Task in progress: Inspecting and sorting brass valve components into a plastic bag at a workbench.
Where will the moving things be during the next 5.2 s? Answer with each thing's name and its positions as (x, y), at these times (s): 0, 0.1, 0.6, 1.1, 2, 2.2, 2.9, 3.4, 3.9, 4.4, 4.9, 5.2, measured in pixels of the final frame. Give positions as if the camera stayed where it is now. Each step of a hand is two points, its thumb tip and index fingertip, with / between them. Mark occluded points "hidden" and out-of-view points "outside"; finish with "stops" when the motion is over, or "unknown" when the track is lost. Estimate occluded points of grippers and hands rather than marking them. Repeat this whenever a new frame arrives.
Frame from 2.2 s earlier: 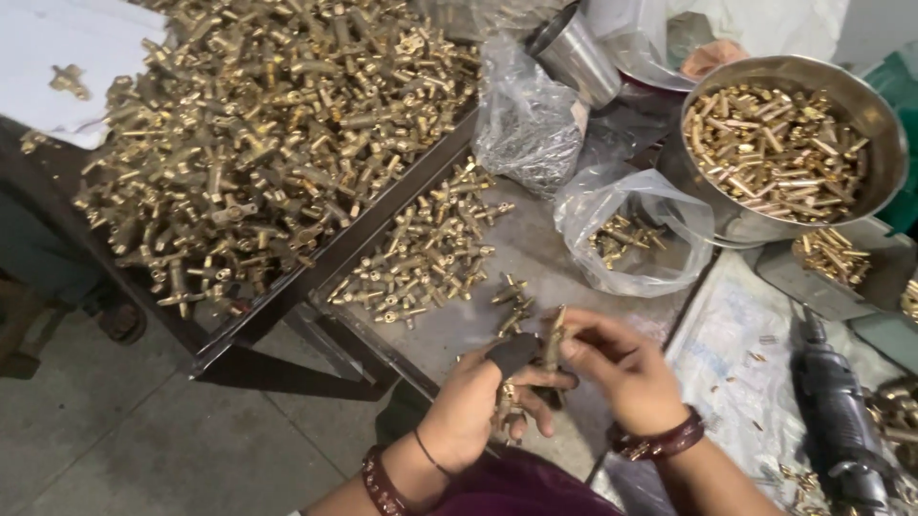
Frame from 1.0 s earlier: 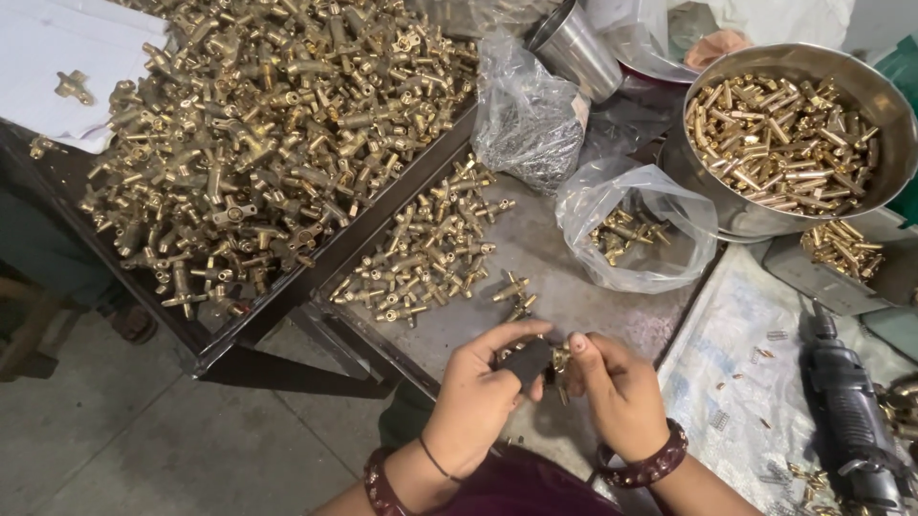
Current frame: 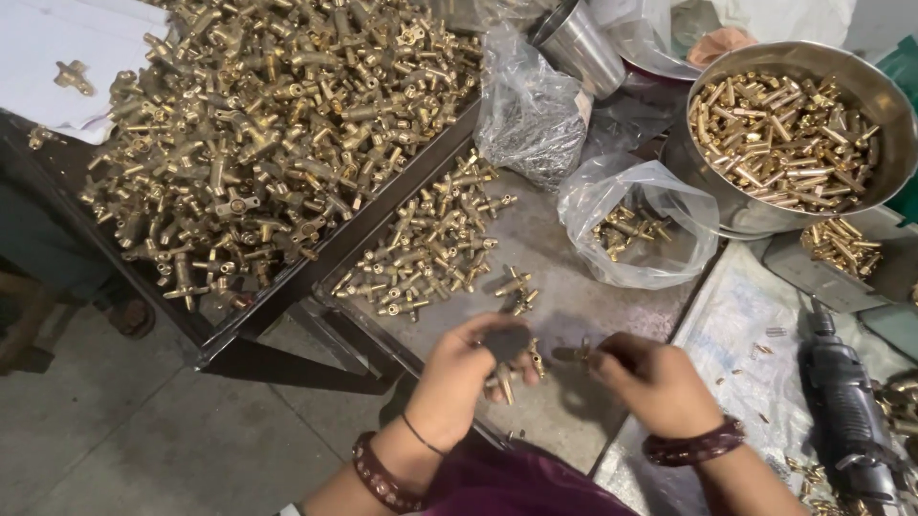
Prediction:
handful of brass valves: (514, 373) (510, 361) (516, 380) (526, 403) (492, 358) (520, 380) (550, 400) (563, 443) (543, 425) (542, 414) (552, 419) (553, 428)
cross-shaped brass valve: hidden hidden hidden hidden (556, 348) (588, 338) (567, 350) (591, 375) (572, 363) (576, 360) (575, 366) (579, 375)
left hand: (509, 340)/(527, 329) (526, 390)/(541, 329) (545, 382)/(560, 345) (538, 366)/(564, 344) (465, 312)/(503, 313) (495, 319)/(546, 341) (543, 350)/(570, 343) (578, 391)/(597, 388) (562, 388)/(574, 376) (547, 396)/(569, 361) (563, 382)/(577, 374) (557, 363)/(581, 399)
right hand: (601, 367)/(598, 362) (608, 362)/(593, 358) (590, 344)/(590, 387) (587, 358)/(591, 374) (552, 361)/(553, 322) (595, 341)/(582, 309) (591, 345)/(567, 354) (675, 300)/(615, 299) (595, 340)/(585, 314) (605, 344)/(605, 388) (605, 351)/(590, 384) (611, 366)/(616, 375)

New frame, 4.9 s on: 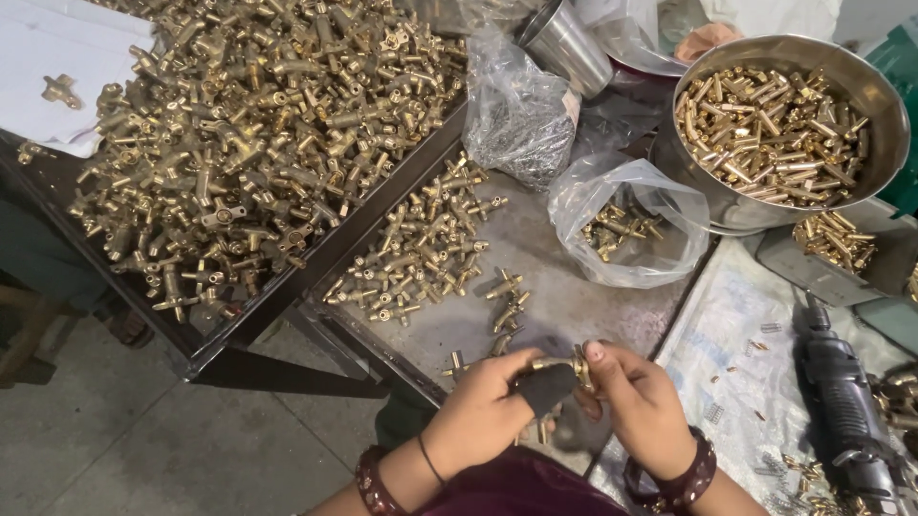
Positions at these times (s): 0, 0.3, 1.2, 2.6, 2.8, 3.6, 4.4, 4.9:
handful of brass valves: (545, 421) (545, 430) (508, 374) (509, 378) (508, 369) (521, 407) (525, 374) (507, 358)
cross-shaped brass valve: (511, 312) (511, 312) (511, 312) (541, 365) (537, 357) (548, 367) (550, 359) hidden
left hand: (555, 384)/(570, 375) (549, 364)/(573, 400) (526, 369)/(535, 347) (523, 371)/(537, 354) (522, 380)/(540, 326) (527, 358)/(546, 357) (493, 321)/(532, 329) (469, 310)/(513, 312)
right hand: (598, 351)/(584, 385) (602, 367)/(608, 375) (575, 344)/(570, 379) (561, 350)/(560, 392) (570, 343)/(574, 388) (572, 356)/(582, 366) (538, 377)/(530, 340) (587, 346)/(565, 350)

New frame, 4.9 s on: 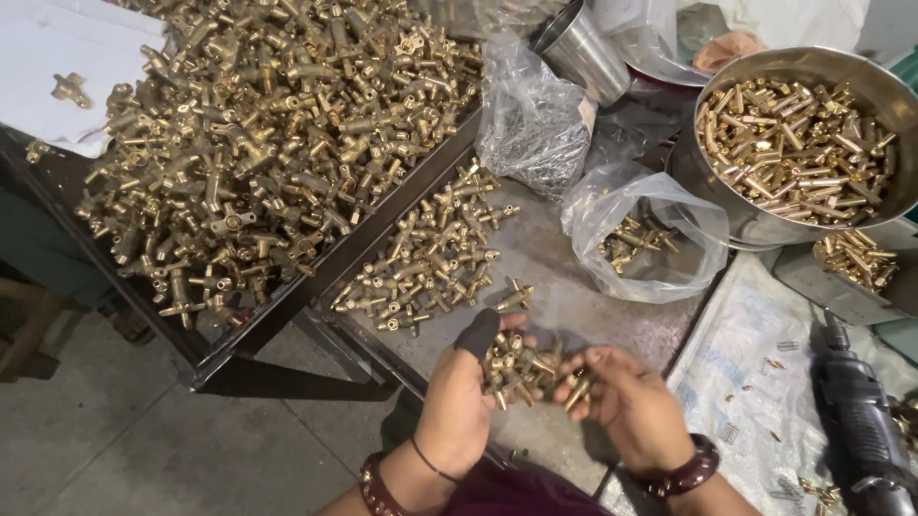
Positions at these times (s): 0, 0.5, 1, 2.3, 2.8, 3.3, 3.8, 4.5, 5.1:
handful of brass valves: (516, 368) (467, 314) (465, 322) (569, 377) (686, 277) (630, 248) stops
cross-shaped brass valve: hidden hidden hidden hidden (539, 403) (539, 403) (532, 375) (551, 369) (552, 376)
left hand: (479, 319)/(522, 321) (429, 270)/(468, 271) (434, 283)/(466, 280) (556, 349)/(599, 341) (542, 356)/(562, 353) (436, 406)/(451, 343) (512, 395)/(527, 345) (528, 391)/(552, 362) (523, 385)/(554, 354)
right hand: (597, 357)/(574, 360) (556, 383)/(549, 360) (536, 411)/(527, 361) (616, 355)/(559, 343) (758, 240)/(685, 236) (571, 379)/(544, 356) (549, 401)/(536, 367) (585, 367)/(576, 402) (576, 382)/(571, 385)

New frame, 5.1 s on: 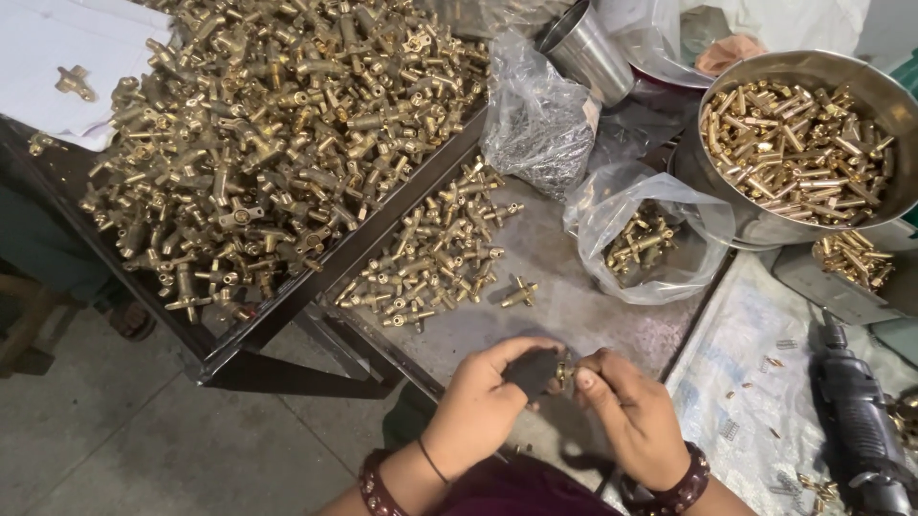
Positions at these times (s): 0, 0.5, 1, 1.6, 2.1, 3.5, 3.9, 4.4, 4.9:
handful of brass valves: hidden hidden hidden hidden (499, 401) (517, 415) (511, 405) (524, 414) (511, 389)
cross-shaped brass valve: (559, 373) (524, 336) hidden hidden hidden hidden hidden hidden hidden
cross-shaped brass valve: (513, 360) (513, 360) (539, 361) (543, 358) (543, 363) hidden hidden hidden hidden
cross-shaped brass valve: (477, 382) (477, 382) hidden hidden hidden (544, 336) (544, 358) (553, 372) (543, 350)
left hand: (530, 381)/(562, 350) (506, 349)/(514, 314) (516, 367)/(526, 329) (529, 376)/(551, 346) (523, 363)/(542, 347) (521, 351)/(543, 365) (524, 360)/(540, 334) (537, 372)/(552, 381) (532, 363)/(543, 326)
right hand: (583, 378)/(577, 382) (582, 353)/(561, 375) (553, 387)/(551, 333) (579, 355)/(566, 387) (569, 371)/(575, 378) (561, 357)/(556, 317) (560, 361)/(564, 343) (583, 351)/(583, 382) (576, 335)/(563, 371)

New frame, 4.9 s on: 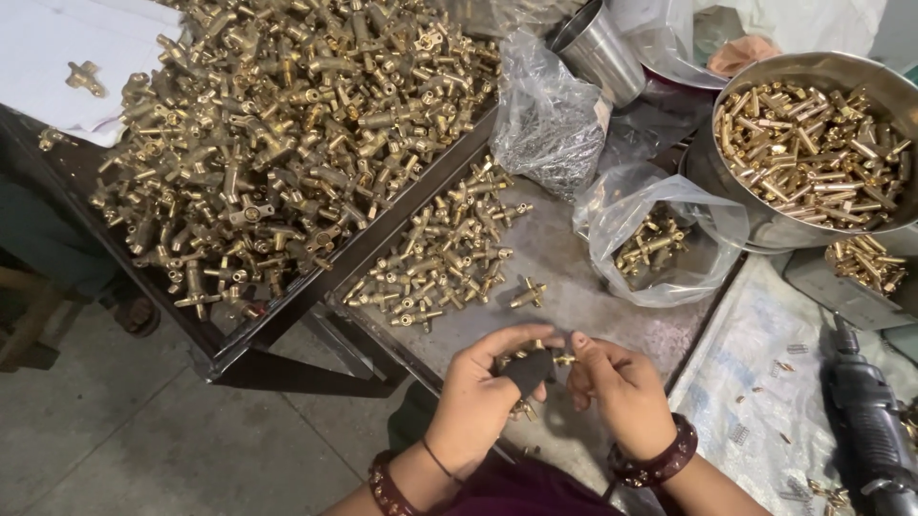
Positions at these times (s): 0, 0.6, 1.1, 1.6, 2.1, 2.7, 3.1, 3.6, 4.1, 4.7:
handful of brass valves: (519, 394) (486, 388) (494, 381) (521, 402) (519, 380) (444, 326) (490, 345) (511, 376) (522, 400) (525, 388)
cross-shaped brass valve: (528, 294) (529, 324) (539, 347) (552, 371) (549, 348) hidden hidden hidden hidden hidden
cross-shaped brass valve: hidden hidden hidden hidden hidden hidden (557, 324) (523, 342) (552, 360) (546, 351)
left hand: (540, 368)/(551, 331) (491, 343)/(510, 337) (517, 351)/(530, 330) (532, 343)/(554, 362) (529, 365)/(549, 324) (385, 280)/(447, 265) (454, 297)/(504, 293) (526, 360)/(531, 319) (530, 345)/(554, 359) (529, 345)/(549, 327)
right hand: (584, 340)/(570, 376) (542, 339)/(532, 310) (569, 355)/(559, 326) (573, 354)/(589, 374) (583, 334)/(578, 375) (505, 310)/(493, 284) (549, 330)/(548, 317) (557, 330)/(559, 356) (575, 343)/(590, 358) (565, 346)/(582, 366)

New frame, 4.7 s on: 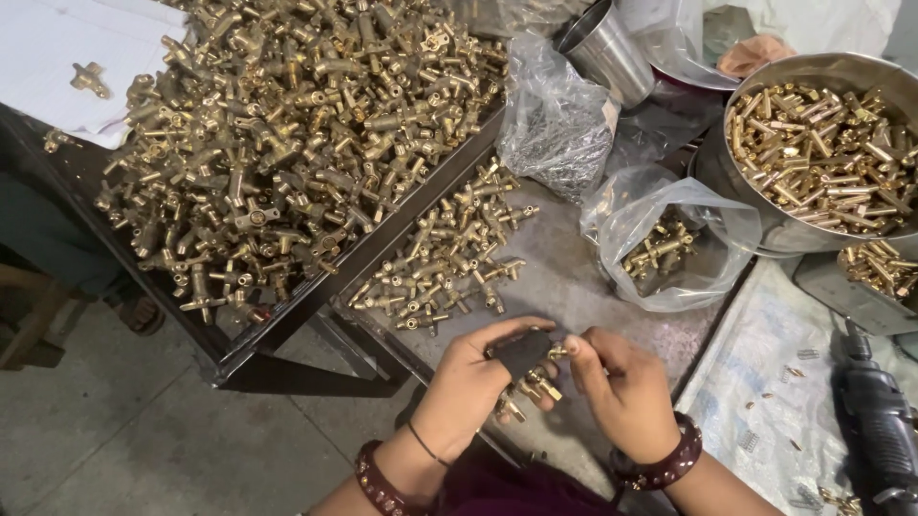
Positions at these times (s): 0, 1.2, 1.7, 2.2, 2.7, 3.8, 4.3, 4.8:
small pile of brass valves: (446, 254) (446, 254) (446, 254) (446, 254) (444, 231) (509, 317) (510, 296) (510, 296)
handful of brass valves: (528, 388) (580, 384) (739, 272) (657, 246) stops
left hand: (533, 346)/(553, 327) (570, 360)/(615, 351) (534, 345)/(570, 363) (529, 352)/(540, 335) (430, 312)/(412, 254) (457, 344)/(440, 269) (513, 353)/(530, 314) (543, 381)/(556, 361)
right hand: (569, 346)/(585, 366) (618, 340)/(549, 348) (792, 225)/(727, 230) (711, 238)/(703, 223) (480, 264)/(486, 209) (602, 342)/(587, 307) (581, 326)/(573, 305) (595, 373)/(581, 363)

